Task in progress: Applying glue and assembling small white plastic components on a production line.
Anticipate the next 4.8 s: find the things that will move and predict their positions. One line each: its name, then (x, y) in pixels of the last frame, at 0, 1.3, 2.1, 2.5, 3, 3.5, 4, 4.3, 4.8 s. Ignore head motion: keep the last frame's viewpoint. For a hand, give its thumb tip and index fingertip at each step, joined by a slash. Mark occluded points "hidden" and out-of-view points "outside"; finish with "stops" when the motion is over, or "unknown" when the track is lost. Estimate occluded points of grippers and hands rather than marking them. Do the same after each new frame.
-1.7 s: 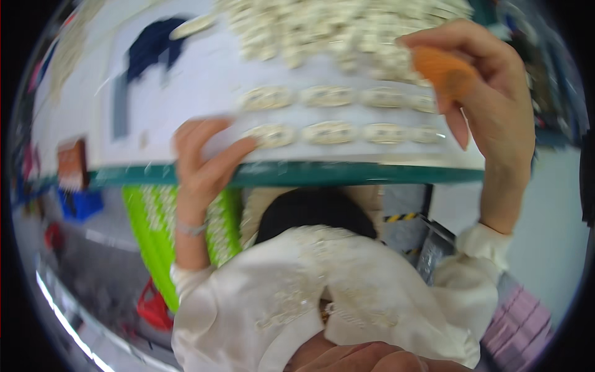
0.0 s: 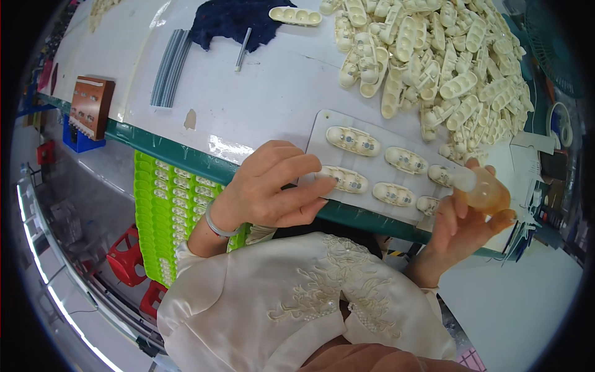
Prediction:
amber glue squeeze bottle: (482, 191) (407, 191) (404, 196) (417, 218) (408, 219) (419, 225) (426, 227) (424, 224) (431, 224)
right hand: (507, 214)/(488, 167) (382, 190)/(416, 162) (369, 204)/(416, 170) (380, 229)/(431, 199) (374, 224)/(419, 202) (386, 234)/(432, 210) (402, 228)/(439, 212) (396, 229)/(438, 210) (403, 229)/(442, 208)

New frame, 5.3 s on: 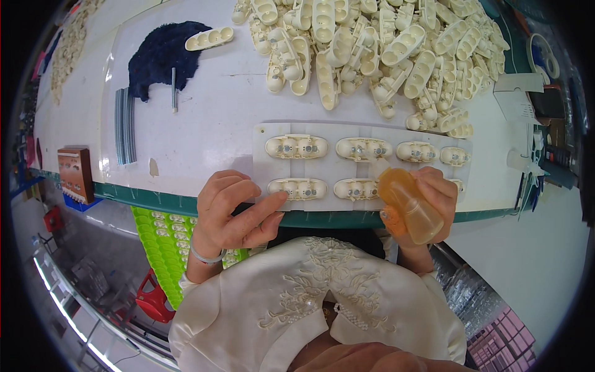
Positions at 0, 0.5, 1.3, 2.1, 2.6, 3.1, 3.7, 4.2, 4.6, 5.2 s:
amber glue squeeze bottle: (407, 203) (421, 213) (446, 222) (451, 215) (453, 216) (458, 214) (470, 217) (470, 217) (470, 209) (475, 210)
left hand: (274, 212)/(282, 198) (274, 213)/(277, 197) (273, 212)/(271, 195) (269, 216)/(257, 192) (265, 216)/(245, 191) (253, 215)/(224, 199) (246, 212)/(214, 198) unknown
right hand: (380, 211)/(418, 182) (391, 226)/(432, 195) (420, 229)/(458, 207) (429, 217)/(458, 198) (437, 215)/(460, 202) (441, 214)/(464, 200) (460, 208)/(477, 203) (455, 209)/(475, 203) (462, 199)/(477, 193) (465, 205)/(483, 197)

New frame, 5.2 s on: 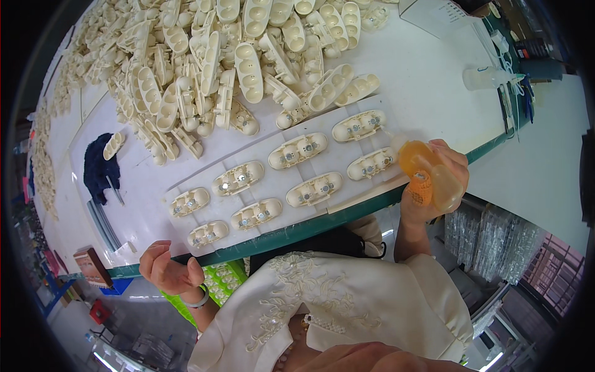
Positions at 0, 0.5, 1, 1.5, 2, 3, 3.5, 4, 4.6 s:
amber glue squeeze bottle: (429, 172) (437, 173) (391, 223) (265, 259) (283, 250) (297, 252) (294, 253) (297, 250) (316, 244)
left hand: (191, 257)/(163, 253) (193, 254)/(164, 248) (209, 244)/(179, 245) (208, 253)/(177, 254) (209, 256)/(180, 256) (205, 253)/(178, 256) (193, 238)/(186, 222) (214, 230)/(215, 217) (212, 231)/(216, 220)
right hand: (410, 172)/(436, 150) (426, 166)/(442, 150) (375, 234)/(406, 202) (264, 261)/(258, 245) (279, 253)/(280, 233) (294, 252)/(296, 243) (292, 251)/(292, 243) (292, 247)/(293, 234) (307, 241)/(314, 227)

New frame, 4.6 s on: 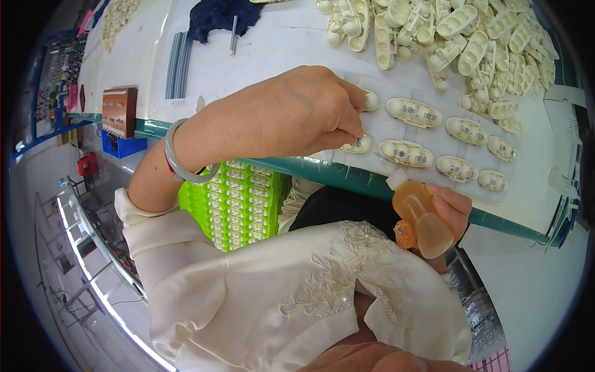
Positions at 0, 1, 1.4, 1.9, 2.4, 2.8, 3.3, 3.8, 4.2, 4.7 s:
amber glue squeeze bottle: (420, 216) (432, 216) (445, 217) (447, 219) (441, 215) (441, 224) (445, 223) (455, 227) (454, 226) (464, 231)
left hand: (345, 141)/(360, 134) (334, 139)/(345, 128) (333, 137)/(348, 129) (327, 140)/(346, 129) (332, 140)/(349, 131) (339, 139)/(351, 131) (335, 126)/(353, 119) outside outside outside
right hand: (410, 209)/(433, 200) (415, 210)/(445, 199) (422, 209)/(455, 199) (425, 213)/(460, 201) (417, 208)/(453, 199) (436, 215)/(450, 208) (427, 215)/(459, 208) (435, 222)/(464, 213) (437, 224)/(461, 213) (447, 222)/(476, 217)

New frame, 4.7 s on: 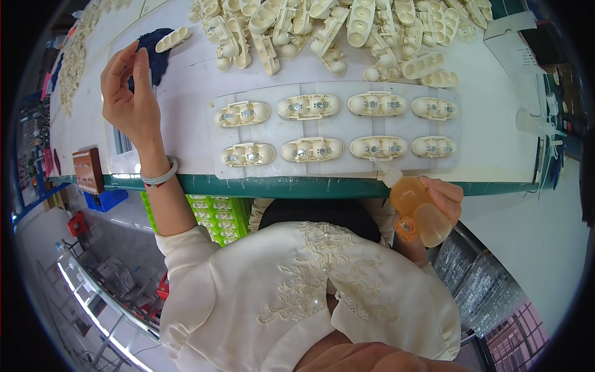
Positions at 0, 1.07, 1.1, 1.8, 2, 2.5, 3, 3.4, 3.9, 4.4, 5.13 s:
amber glue squeeze bottle: (418, 208) (433, 211) (433, 211) (433, 210) (430, 208) (431, 209) (433, 208) (444, 207) (438, 208) (433, 212) (440, 207)
left hand: (140, 56)/(133, 45) (145, 53)/(141, 45) (145, 53)/(141, 45) (310, 122)/(336, 98) (368, 148)/(390, 136) (381, 147)/(390, 139) (377, 140)/(385, 134) (375, 143)/(388, 139) (377, 144)/(388, 139) (390, 141)/(409, 126) (287, 191)/(281, 187)
right hand: (396, 204)/(428, 190) (416, 207)/(444, 194) (416, 209)/(444, 195) (409, 206)/(442, 194) (408, 205)/(439, 189) (414, 200)/(438, 193) (410, 212)/(442, 190) (436, 202)/(456, 191) (429, 203)/(448, 193) (420, 213)/(443, 203) (432, 200)/(450, 194)

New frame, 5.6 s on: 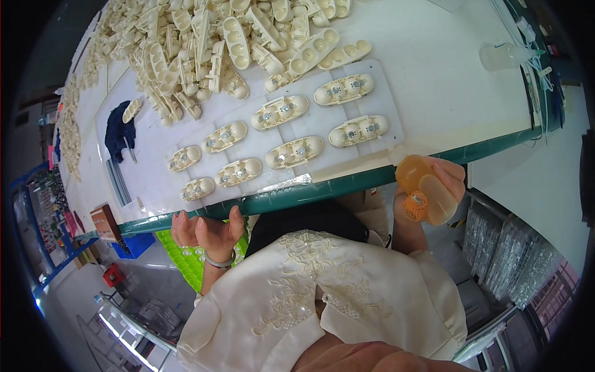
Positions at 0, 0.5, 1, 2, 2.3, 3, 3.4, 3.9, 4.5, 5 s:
amber glue squeeze bottle: (425, 187) (433, 182) (428, 176) (398, 173) (395, 182) (394, 179) (397, 175) (394, 177) (392, 176) (395, 181)
left hand: (230, 207)/(197, 218) (281, 212)/(236, 195) (316, 185)/(298, 152) (346, 158)/(351, 113) (344, 148)/(353, 110) (346, 147)/(356, 112) (347, 146)/(354, 114) (348, 145)/(354, 114) (348, 145)/(355, 117) (348, 145)/(354, 119)
right hand: (411, 188)/(434, 166) (412, 188)/(447, 164) (413, 174)/(444, 163) (386, 189)/(390, 150) (383, 191)/(388, 146) (384, 192)/(390, 140) (391, 185)/(390, 138) (389, 188)/(389, 137) (387, 192)/(386, 137) (383, 190)/(388, 138)

